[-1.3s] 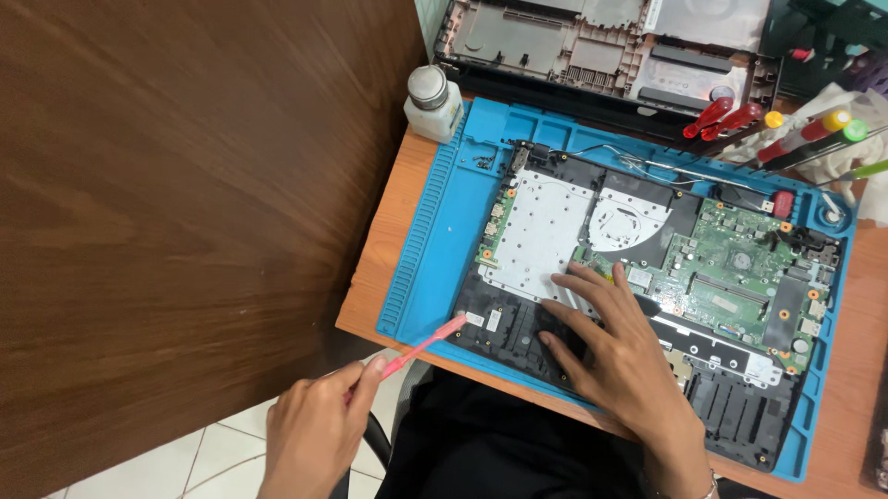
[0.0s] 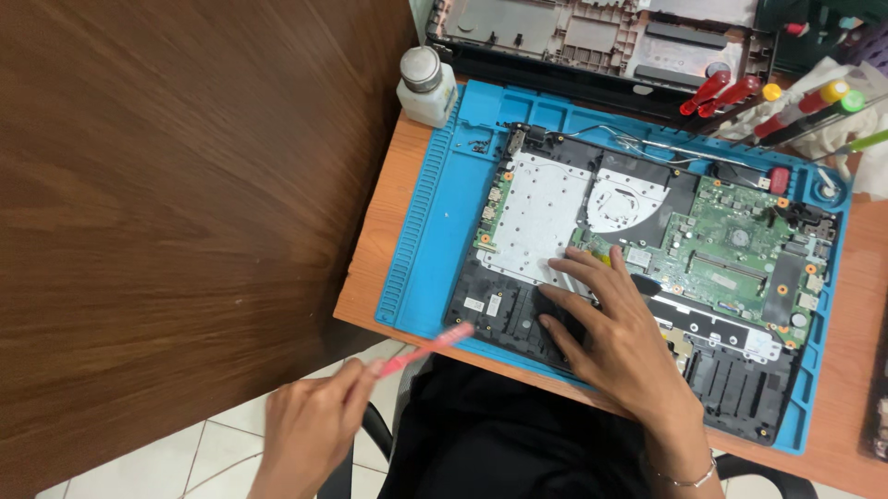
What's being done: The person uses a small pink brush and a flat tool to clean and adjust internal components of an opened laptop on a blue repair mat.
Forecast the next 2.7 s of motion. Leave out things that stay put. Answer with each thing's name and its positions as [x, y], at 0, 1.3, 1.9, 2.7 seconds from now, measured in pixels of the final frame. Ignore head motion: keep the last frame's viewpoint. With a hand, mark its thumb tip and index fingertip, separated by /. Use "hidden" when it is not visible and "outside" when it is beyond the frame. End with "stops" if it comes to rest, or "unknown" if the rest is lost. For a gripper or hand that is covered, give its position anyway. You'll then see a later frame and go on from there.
small pink toothbrush: [418, 353] [414, 353] [418, 324] [430, 319]
left hand: [373, 370]/[362, 377] [375, 383]/[362, 409] [386, 360]/[382, 381] [396, 345]/[391, 355]

